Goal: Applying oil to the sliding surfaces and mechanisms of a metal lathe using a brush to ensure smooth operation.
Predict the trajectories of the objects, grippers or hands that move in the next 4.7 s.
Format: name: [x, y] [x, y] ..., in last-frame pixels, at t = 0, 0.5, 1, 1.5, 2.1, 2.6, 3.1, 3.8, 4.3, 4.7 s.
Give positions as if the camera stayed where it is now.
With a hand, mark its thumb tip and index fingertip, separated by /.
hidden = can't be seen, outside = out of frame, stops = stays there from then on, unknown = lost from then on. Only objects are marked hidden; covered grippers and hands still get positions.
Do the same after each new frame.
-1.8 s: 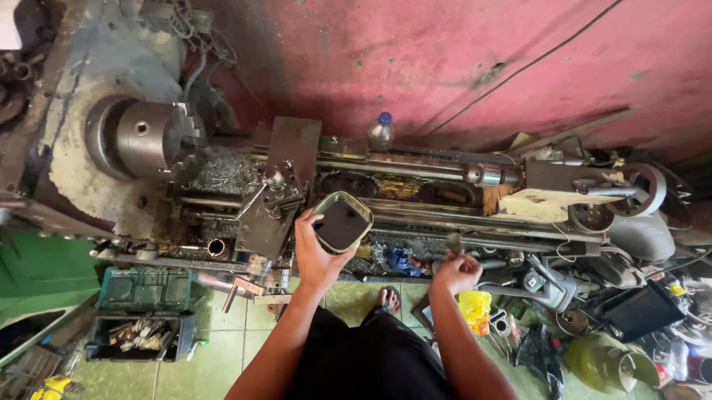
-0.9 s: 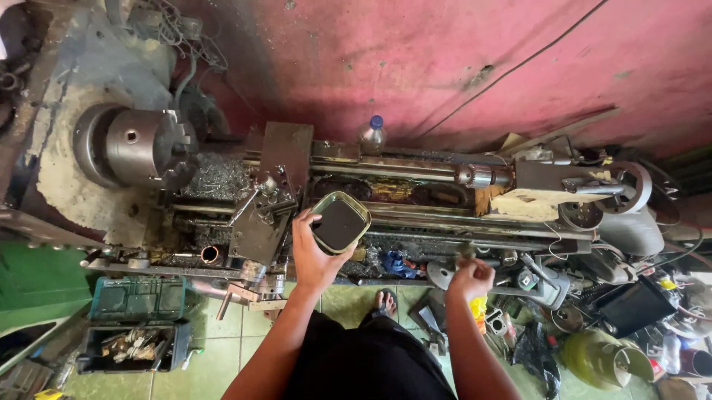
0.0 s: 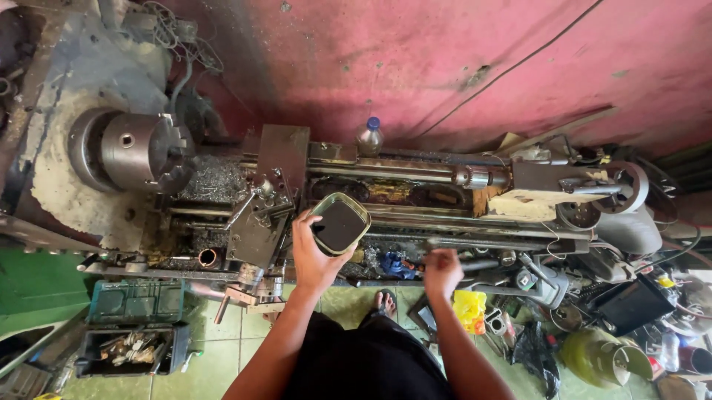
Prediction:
square oil container: [338, 223] [338, 228] [344, 230] [334, 227] [331, 233] [335, 231] [343, 235] [350, 233] [335, 238] [329, 240]
red-tipped wooden paintbrush: [431, 251] [464, 250] [414, 250] [468, 248] [384, 258] [463, 258] [380, 251] [402, 251] [462, 257] [386, 249]
left hand: [353, 245]/[318, 223] [351, 250]/[318, 227] [357, 250]/[325, 227] [348, 247]/[315, 225] [345, 254]/[312, 231] [345, 254]/[313, 230] [354, 260]/[323, 235] [362, 256]/[331, 233] [348, 260]/[315, 238] [341, 264]/[308, 239]
right hand: [434, 255]/[432, 255] [469, 259]/[466, 259] [419, 249]/[418, 250] [468, 258]/[466, 256] [391, 253]/[391, 254] [465, 262]/[467, 259] [382, 250]/[380, 248] [410, 249]/[410, 249] [474, 255]/[472, 253] [389, 245]/[392, 246]

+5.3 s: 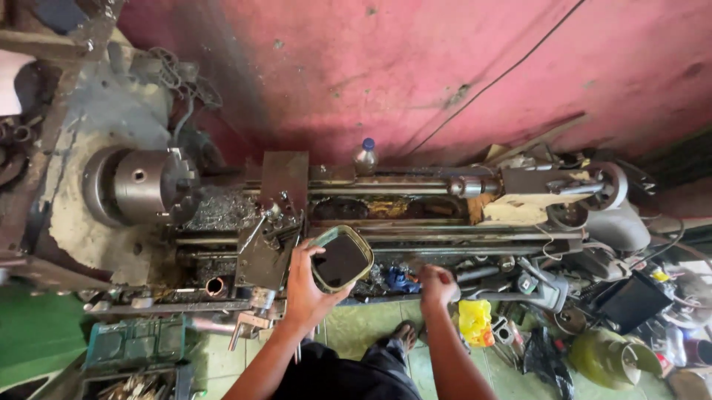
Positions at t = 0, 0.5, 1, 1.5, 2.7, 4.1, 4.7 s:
square oil container: [340, 259] [342, 274] [337, 289] [335, 288] [347, 280] [338, 281] [338, 284]
red-tipped wooden paintbrush: [412, 276] [428, 264] [386, 269] [457, 266] [428, 259] [460, 252] [403, 235]
left hand: [347, 286]/[321, 256] [358, 298]/[322, 268] [353, 313]/[318, 283] [351, 313]/[316, 283] [359, 304]/[327, 275] [351, 306]/[318, 280] [353, 309]/[317, 281]
right hand: [431, 265]/[433, 270] [431, 266]/[433, 261] [385, 268]/[388, 268] [456, 273]/[457, 265] [433, 267]/[436, 270] [463, 258]/[465, 261] [414, 240]/[418, 235]

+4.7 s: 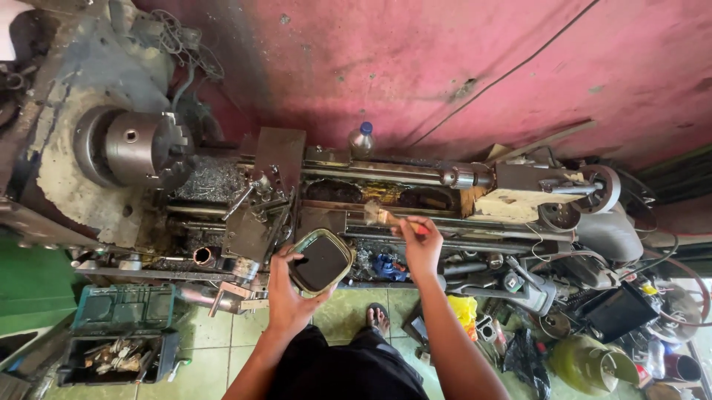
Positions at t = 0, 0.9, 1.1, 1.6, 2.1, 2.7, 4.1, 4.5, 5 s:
square oil container: [320, 261] [319, 255] [320, 253] [318, 260] [316, 262] [307, 281] [331, 204] [330, 221] [322, 232]
red-tipped wooden paintbrush: [390, 219] [378, 217] [391, 206] [442, 218] [369, 200] [406, 226] [352, 199] [349, 214] [346, 218]
left hand: [333, 286]/[300, 256] [329, 281]/[301, 250] [331, 281]/[299, 249] [331, 283]/[299, 252] [328, 289]/[296, 253] [312, 318]/[289, 273] [343, 226]/[318, 211] [343, 243]/[317, 226] [335, 258]/[309, 237]
right hand: [402, 225]/[406, 220] [374, 213]/[370, 210] [390, 207]/[391, 203] [441, 225]/[435, 220] [371, 198]/[370, 194] [418, 228]/[419, 228] [353, 197]/[351, 196] [348, 210]/[349, 208] [344, 212]/[344, 213]

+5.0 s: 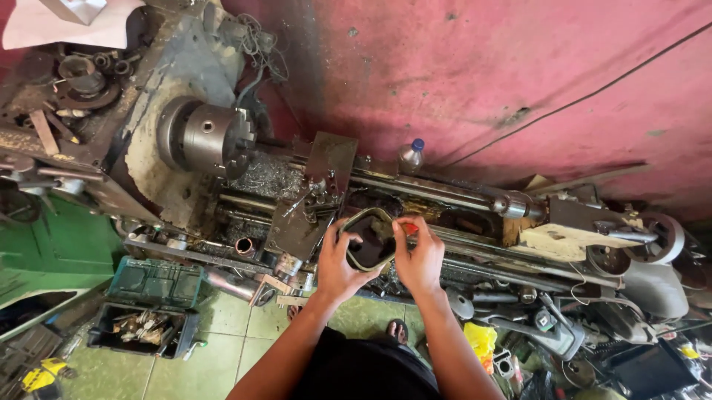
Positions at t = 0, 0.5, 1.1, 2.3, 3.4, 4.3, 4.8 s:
square oil container: [369, 239] [359, 249] [363, 250] [368, 242] [358, 240] [352, 260] [340, 280]
red-tipped wooden paintbrush: [397, 229] [391, 231] [414, 223] [392, 158] [386, 160] [393, 177] [376, 181]
left hand: [378, 266]/[357, 242] [366, 279]/[345, 254] [367, 280]/[349, 253] [378, 275]/[356, 242] [370, 270]/[348, 243] [359, 292]/[340, 263] [349, 310]/[328, 284]
right hand: [396, 223]/[397, 224] [411, 217]/[413, 215] [433, 208]/[436, 208] [399, 152]/[398, 149] [390, 156]/[388, 157] [394, 184]/[392, 179] [380, 184]/[379, 181]

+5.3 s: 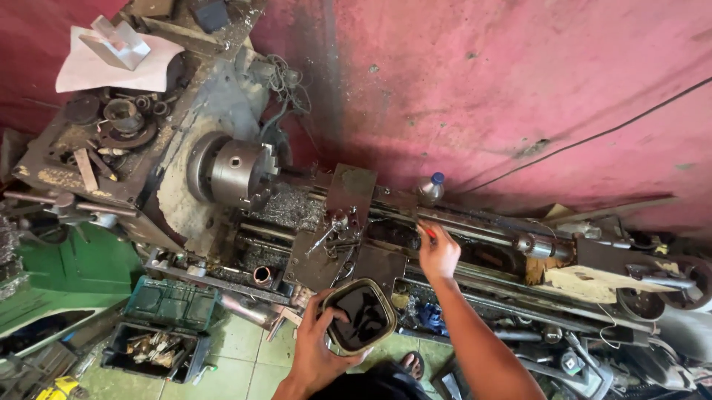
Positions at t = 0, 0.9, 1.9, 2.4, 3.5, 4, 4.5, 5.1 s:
square oil container: [359, 317] [350, 310] [370, 311] [377, 312] [391, 306] [390, 306] [372, 308] [372, 309]
red-tipped wooden paintbrush: [418, 221] [411, 215] [458, 223] [474, 229] [515, 257] [469, 238] [456, 235] [461, 222]
left hand: [363, 351]/[345, 322] [355, 342]/[337, 317] [373, 345]/[356, 319] [377, 345]/[364, 319] [395, 342]/[380, 310] [392, 340]/[376, 310] [378, 341]/[360, 315] [377, 343]/[360, 316]
right hand: [422, 228]/[422, 224] [419, 224]/[411, 222] [460, 219]/[460, 221] [483, 224]/[483, 230] [520, 250]/[516, 257] [474, 236]/[471, 232] [456, 242]/[454, 239] [472, 217]/[470, 220]

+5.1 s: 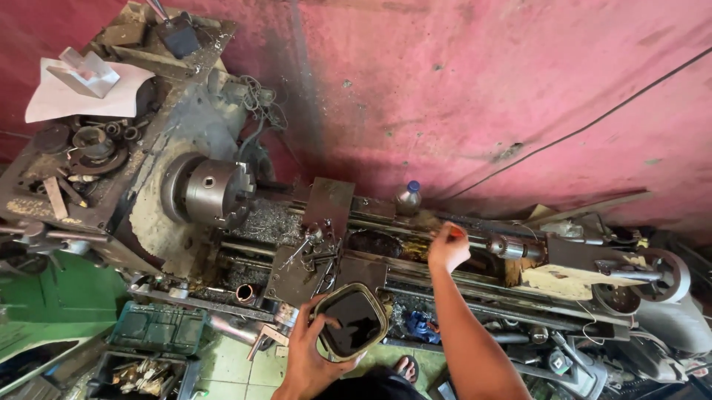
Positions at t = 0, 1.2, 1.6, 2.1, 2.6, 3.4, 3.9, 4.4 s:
red-tipped wooden paintbrush: [441, 229] [416, 226] [405, 234] [476, 251] [377, 233] [409, 232] [403, 226] [375, 219]
right hand: [450, 223]/[449, 226] [423, 219]/[422, 218] [408, 233]/[407, 227] [481, 253]/[481, 250] [378, 234]/[377, 228] [414, 236]/[413, 228] [404, 227]/[401, 218] [384, 228]/[375, 221]

